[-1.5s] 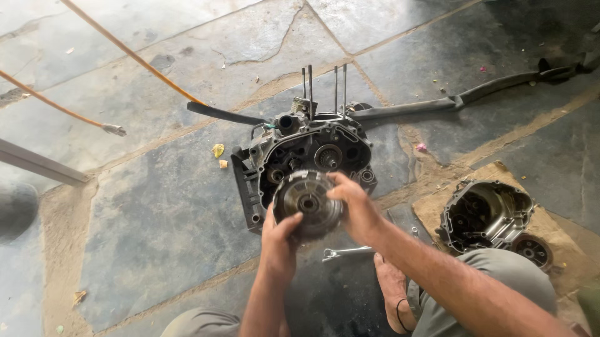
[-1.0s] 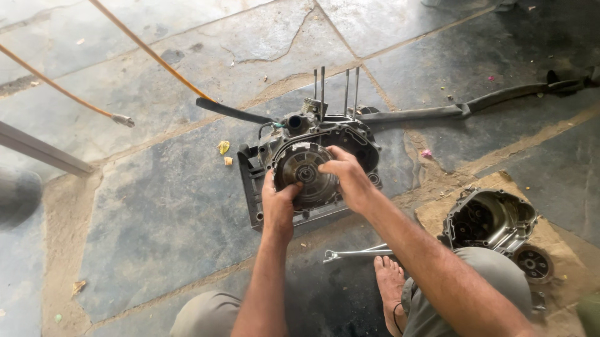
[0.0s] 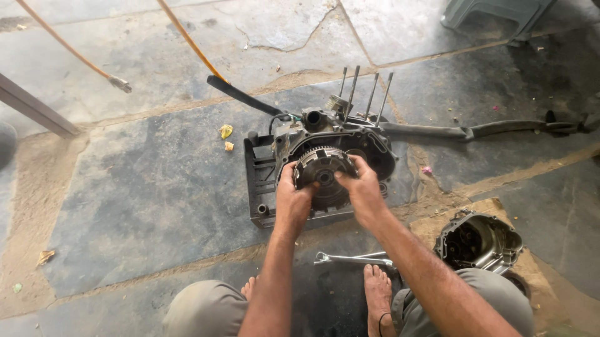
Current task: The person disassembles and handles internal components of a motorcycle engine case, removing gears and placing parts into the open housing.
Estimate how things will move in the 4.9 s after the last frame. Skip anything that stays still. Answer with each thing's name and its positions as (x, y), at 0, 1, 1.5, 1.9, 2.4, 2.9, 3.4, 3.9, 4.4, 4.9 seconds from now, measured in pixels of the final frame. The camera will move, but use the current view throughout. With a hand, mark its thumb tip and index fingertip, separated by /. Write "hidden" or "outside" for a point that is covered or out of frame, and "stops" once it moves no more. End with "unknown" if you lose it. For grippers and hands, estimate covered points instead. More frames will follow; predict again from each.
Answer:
round metal clutch basket: (324, 177) (319, 169) (319, 169) (320, 169) (317, 163) (322, 164) (322, 163) (322, 165) (319, 165) (326, 170)
left hand: (318, 183)/(308, 164) (290, 172)/(264, 152) (298, 180)/(283, 169) (323, 189)/(308, 169) (320, 170)/(320, 170) (327, 174)/(323, 169) (325, 171)/(321, 170) (325, 172)/(322, 167) (322, 171)/(320, 169) (311, 180)/(293, 154)
right hand: (335, 173)/(335, 158) (378, 147)/(377, 129) (385, 148)/(388, 128) (389, 152)/(396, 130) (401, 151)/(413, 127) (402, 156)/(413, 133) (404, 156)/(417, 135) (403, 156)/(416, 136) (408, 155)/(420, 133) (391, 161)/(403, 138)

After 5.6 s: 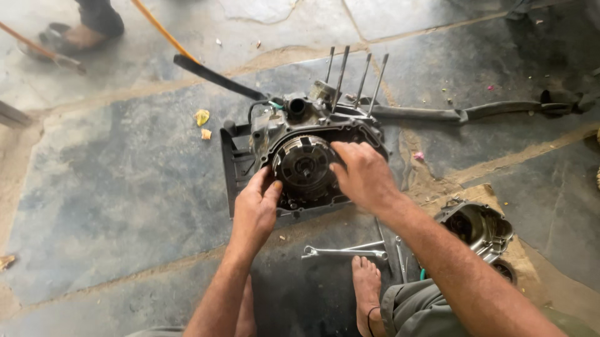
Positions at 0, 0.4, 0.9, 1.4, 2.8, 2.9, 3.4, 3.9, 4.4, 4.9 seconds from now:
left hand: (277, 182)/(272, 167) (278, 185)/(273, 166) (277, 184)/(274, 164) (281, 182)/(276, 171) (283, 182)/(270, 157) (292, 194)/(283, 155) (294, 198)/(287, 153) (296, 198)/(289, 156) (311, 211)/(287, 183) (298, 198)/(273, 177)
right hand: (333, 167)/(334, 145) (330, 162)/(330, 145) (329, 161)/(327, 145) (330, 170)/(330, 141) (339, 190)/(340, 144) (335, 199)/(337, 142) (324, 205)/(336, 138) (327, 201)/(336, 139) (353, 170)/(326, 131) (388, 145)/(405, 107)

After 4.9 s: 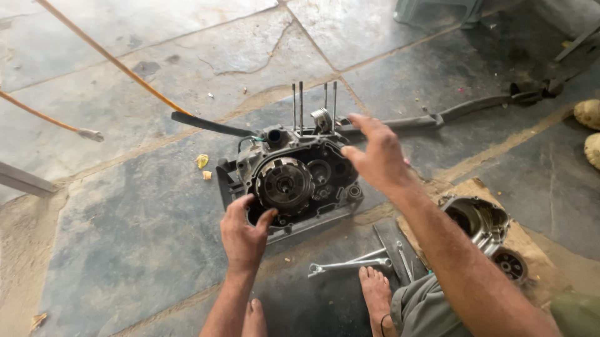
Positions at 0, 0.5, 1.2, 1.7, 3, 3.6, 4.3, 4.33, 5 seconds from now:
left hand: (277, 211)/(251, 195) (272, 203)/(252, 179) (291, 216)/(261, 167) (289, 220)/(263, 163) (285, 215)/(265, 164) (296, 211)/(261, 170) (308, 210)/(258, 180) (307, 210)/(258, 180) (292, 212)/(270, 163)
right hand: (342, 148)/(348, 113) (341, 158)/(343, 123) (318, 208)/(307, 159) (302, 212)/(300, 153) (294, 210)/(300, 159) (310, 202)/(296, 157) (312, 189)/(283, 160) (312, 189)/(283, 160) (299, 208)/(303, 162)

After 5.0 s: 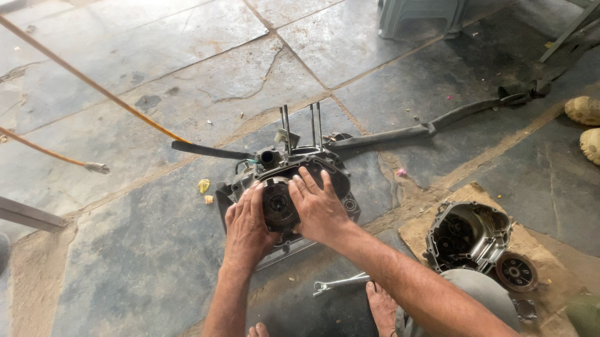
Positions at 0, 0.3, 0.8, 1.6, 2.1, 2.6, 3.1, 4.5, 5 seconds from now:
left hand: (286, 231)/(260, 184) (279, 236)/(267, 184) (301, 226)/(250, 200) (290, 230)/(253, 192) (291, 231)/(252, 192) (292, 236)/(251, 187) (289, 246)/(244, 193) (249, 256)/(211, 203) (255, 268)/(229, 216)
right hand: (293, 227)/(293, 181) (293, 233)/(300, 186) (307, 202)/(274, 178) (303, 220)/(283, 178) (303, 220)/(284, 178) (306, 217)/(284, 175) (316, 209)/(288, 175) (349, 102)/(349, 107) (320, 141)/(310, 118)

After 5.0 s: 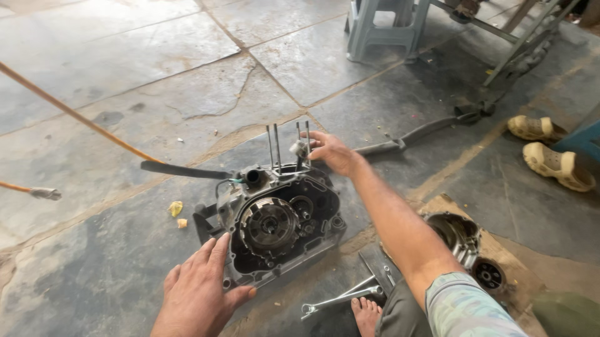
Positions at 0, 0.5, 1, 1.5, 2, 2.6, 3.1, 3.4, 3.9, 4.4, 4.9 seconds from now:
small silver piston: (302, 149) (294, 148) (313, 144) (303, 144) (280, 153) (283, 152) (286, 152) (286, 150) stops
left hand: (254, 293)/(221, 237) (258, 290)/(222, 232) (296, 293)/(260, 227) (335, 304)/(336, 276) (352, 302)/(344, 282) (340, 296)/(334, 269) (327, 295)/(326, 270) (324, 294)/(325, 268) stops
right hand: (311, 159)/(299, 136) (305, 152)/(291, 139) (308, 159)/(287, 138) (304, 152)/(290, 139) (296, 153)/(284, 141) (294, 150)/(284, 141) (300, 156)/(281, 141) (300, 161)/(279, 140) (300, 160)/(283, 142) (305, 157)/(283, 140) (301, 155)/(283, 135)

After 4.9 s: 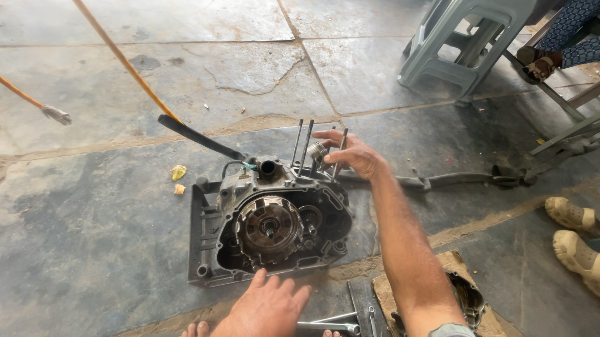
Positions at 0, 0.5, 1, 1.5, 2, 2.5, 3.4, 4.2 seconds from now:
left hand: (294, 318)/(305, 288) (293, 319)/(302, 291) (291, 317)/(301, 293) (307, 300)/(307, 253) (321, 161)/(305, 141) (320, 154)/(313, 138) (324, 163)/(312, 137) (328, 160)/(313, 139)

